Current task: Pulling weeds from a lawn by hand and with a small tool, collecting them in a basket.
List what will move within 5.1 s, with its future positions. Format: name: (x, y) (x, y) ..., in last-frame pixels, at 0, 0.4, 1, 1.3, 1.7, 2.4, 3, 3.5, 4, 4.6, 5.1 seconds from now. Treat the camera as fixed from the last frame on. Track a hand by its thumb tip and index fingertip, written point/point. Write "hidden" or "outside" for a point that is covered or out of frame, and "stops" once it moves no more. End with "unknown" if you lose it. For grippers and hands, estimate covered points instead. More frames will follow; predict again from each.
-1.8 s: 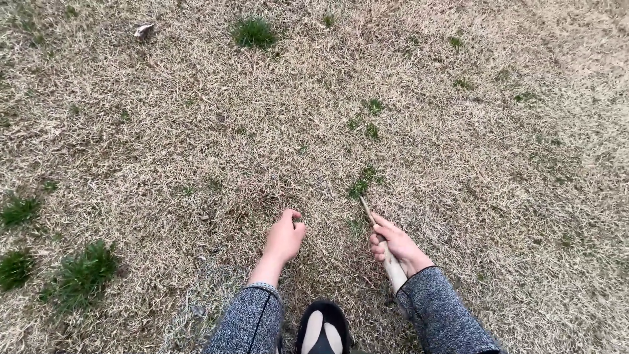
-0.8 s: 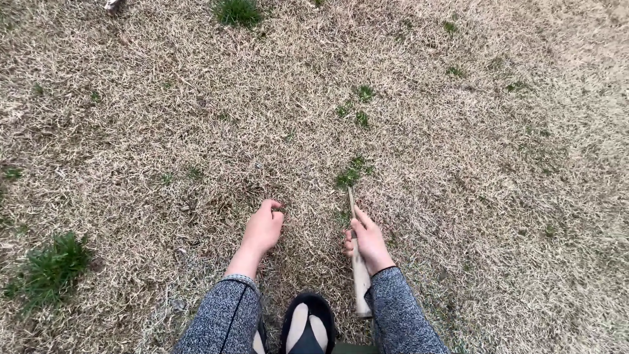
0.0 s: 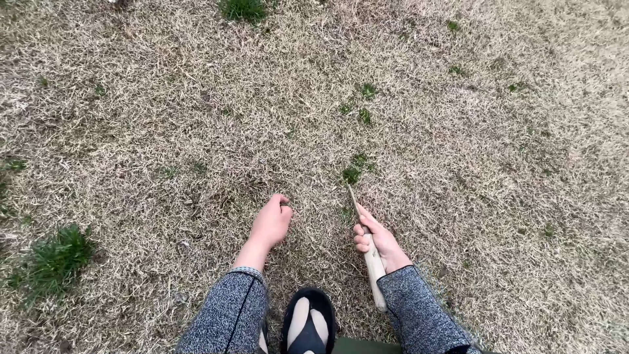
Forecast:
wooden-handled weeding tool: (369, 246) (382, 235) (383, 239) (383, 240) (383, 243) (383, 243) (383, 243) (383, 243) (383, 243) (381, 239) (379, 236)
bunch of green weeds: (351, 174) (351, 174) (362, 176) (358, 179) (390, 146) (359, 173) (359, 174) (384, 137) (358, 171) (328, 170) (307, 194)
left hand: (289, 210)/(292, 205) (289, 204)/(292, 191) (287, 193)/(286, 175) (278, 193)/(278, 175) (280, 194)/(282, 176) (277, 193)/(283, 175) (279, 191)/(286, 174) (283, 192)/(290, 174) (283, 195)/(289, 177) (302, 181)/(307, 169) (303, 179)/(306, 177)
right hand: (362, 217)/(357, 205) (372, 221)/(374, 218) (355, 176)/(358, 174) (354, 181)/(355, 179) (394, 151)/(395, 150) (360, 178)/(362, 176) (357, 183)/(363, 183) (377, 147)/(380, 146) (363, 180)/(366, 180) (324, 177)/(326, 177) (349, 202)/(348, 193)

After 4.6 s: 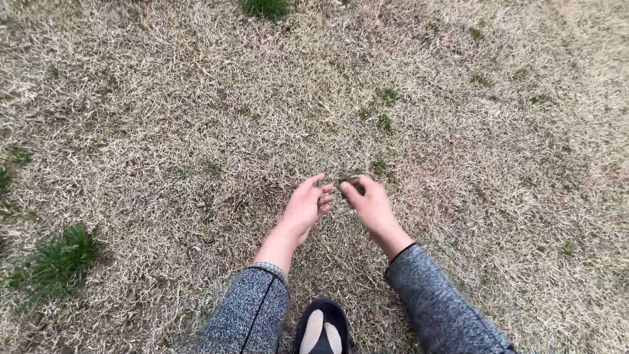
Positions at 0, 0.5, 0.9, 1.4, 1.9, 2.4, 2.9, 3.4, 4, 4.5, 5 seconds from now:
wooden-handled weeding tool: (397, 254) (395, 251) (393, 248) (455, 265) (410, 266) (448, 266) (449, 276) stops
bunch of green weeds: (348, 182) (322, 204) (320, 202) (325, 202) (319, 205) (314, 210) (305, 220) stops
left hand: (320, 192)/(324, 178) (319, 189)/(322, 187) (321, 185)/(321, 191) (318, 183)/(333, 192) (315, 188)/(329, 195) (312, 195)/(323, 199) (303, 204)/(316, 210) (300, 205)/(313, 209) stops
right hand: (343, 189)/(343, 188) (367, 216)/(366, 206) (379, 255)/(390, 247) (418, 247)/(422, 250) (391, 253)/(392, 266) (428, 253)/(434, 259) (374, 220)/(375, 213) (382, 222)/(384, 222) (411, 209)/(414, 209) (362, 226)/(361, 220) (379, 215)/(380, 213)

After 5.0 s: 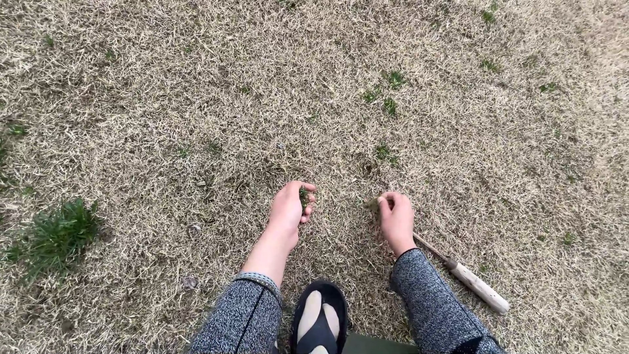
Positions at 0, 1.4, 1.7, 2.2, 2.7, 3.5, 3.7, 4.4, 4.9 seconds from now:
wooden-handled weeding tool: (449, 262) (438, 231) (430, 216) (426, 206) (407, 213) (399, 238) stops
bunch of green weeds: (304, 199) (326, 191) (325, 193) (308, 200) (302, 197) (299, 182) (289, 179) (287, 184) (284, 184)
left hand: (302, 185)/(313, 189) (326, 177)/(332, 182) (321, 178)/(329, 183) (305, 186)/(312, 190) (299, 183)/(307, 187) (295, 165)/(303, 171) (283, 163)/(294, 171) (281, 168)/(292, 174) (279, 171)/(289, 177)
right hand: (381, 201)/(381, 199) (420, 224)/(423, 225) (411, 205)/(412, 208) (408, 199)/(404, 193) (397, 189)/(390, 192) (378, 155)/(393, 167) (382, 149)/(391, 159) (432, 147)/(425, 160) (390, 157)/(393, 167)

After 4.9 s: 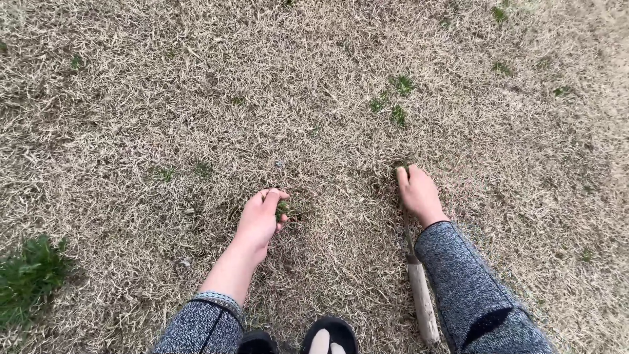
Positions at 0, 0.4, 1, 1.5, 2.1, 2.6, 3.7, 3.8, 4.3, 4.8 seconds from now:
wooden-handled weeding tool: (414, 262) (414, 262) (414, 262) (414, 262) (414, 262) hidden (419, 254) (424, 253) (431, 236) (415, 254)
bunch of green weeds: (283, 208) (286, 212) (291, 213) (285, 212) (308, 213) (365, 212) (360, 215) (360, 214) (352, 221) (337, 227)
small green weed tuft: (402, 166) (400, 166) (400, 169) (400, 168) (434, 181) hidden hidden hidden hidden hidden
left hand: (276, 194)/(288, 199) (279, 196)/(291, 202) (283, 196)/(295, 202) (279, 198)/(290, 203) (302, 198)/(314, 203) (357, 188)/(370, 186) (359, 200)/(362, 196) (359, 200)/(363, 196) (351, 204)/(354, 201) (339, 207)/(343, 203)
right hand: (396, 169)/(399, 179) (397, 172)/(396, 183) (416, 178)/(415, 180) (397, 167)/(398, 170) (432, 179)/(436, 179) (397, 224)/(379, 182) (403, 246)/(409, 246) (406, 244)/(411, 245) (403, 222)/(407, 228) (399, 234)/(391, 243)

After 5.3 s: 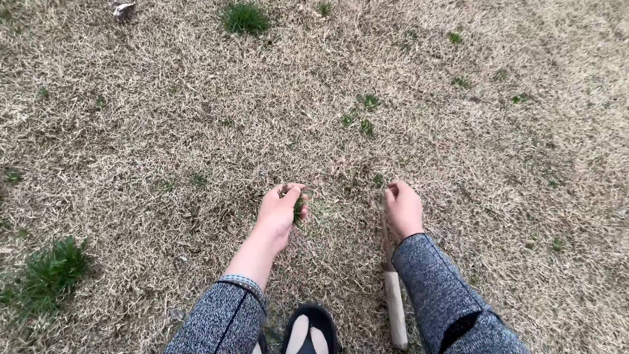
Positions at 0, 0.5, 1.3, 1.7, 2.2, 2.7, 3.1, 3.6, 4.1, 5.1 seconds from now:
bunch of green weeds: (297, 206) (274, 213) (272, 218) (272, 215) (278, 217) (278, 216) (285, 212) (301, 210) (347, 181) (355, 165)
weed clump with soil: (378, 180) (378, 180) (380, 188) (382, 172) (370, 171) (400, 152) (386, 171) (395, 164) (382, 188) (405, 177)
left hand: (296, 189)/(302, 189) (272, 196)/(279, 196) (271, 200)/(278, 200) (270, 200)/(278, 199) (278, 200)/(284, 200) (276, 201)/(284, 201) (285, 200)/(291, 199) (310, 206)/(316, 196) (374, 188)/(368, 169) (381, 169)/(376, 167)
right hand: (385, 194)/(387, 189) (389, 188)/(392, 189) (387, 188)/(388, 185) (400, 181)/(403, 177) (387, 176)/(385, 173) (413, 161)/(415, 159) (397, 180)/(399, 177) (406, 168)/(409, 168) (387, 170)/(388, 167) (399, 160)/(400, 158)

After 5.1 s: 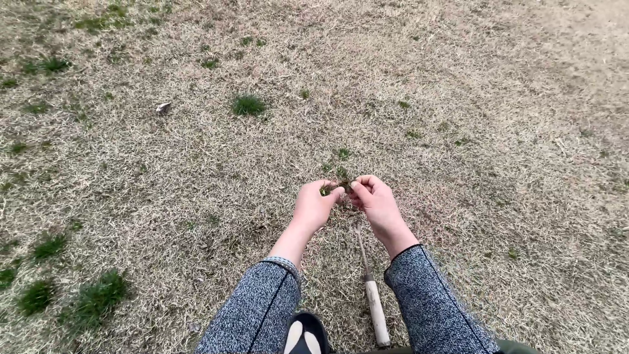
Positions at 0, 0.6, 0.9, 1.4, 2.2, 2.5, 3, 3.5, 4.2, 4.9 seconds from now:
wooden-handled weeding tool: (370, 281) (370, 281) (370, 281) (370, 281) (370, 281) (370, 281) (352, 256) (353, 262) (356, 256) (282, 240)
bunch of green weeds: (325, 191) (307, 191) (318, 199) (318, 209) (223, 224) (226, 217) (252, 217) (257, 217) (246, 213) (129, 233)
weed clump with soil: (345, 184) (384, 191) (337, 198) (347, 191) hidden hidden hidden hidden hidden hidden
left hand: (343, 192)/(341, 192) (321, 194)/(324, 196) (333, 206)/(331, 200) (325, 190)/(331, 197) (221, 206)/(234, 204) (223, 204)/(232, 197) (250, 204)/(261, 199) (255, 204)/(264, 199) (245, 200)/(255, 195) (124, 221)/(140, 210)
right hand: (354, 183)/(355, 183) (388, 187)/(387, 184) (345, 194)/(346, 192) (352, 192)/(355, 190) (364, 279)/(366, 281) (347, 272)/(359, 278) (343, 259)/(345, 267) (348, 279)/(356, 275) (346, 273)/(357, 268) (283, 216)/(279, 222)

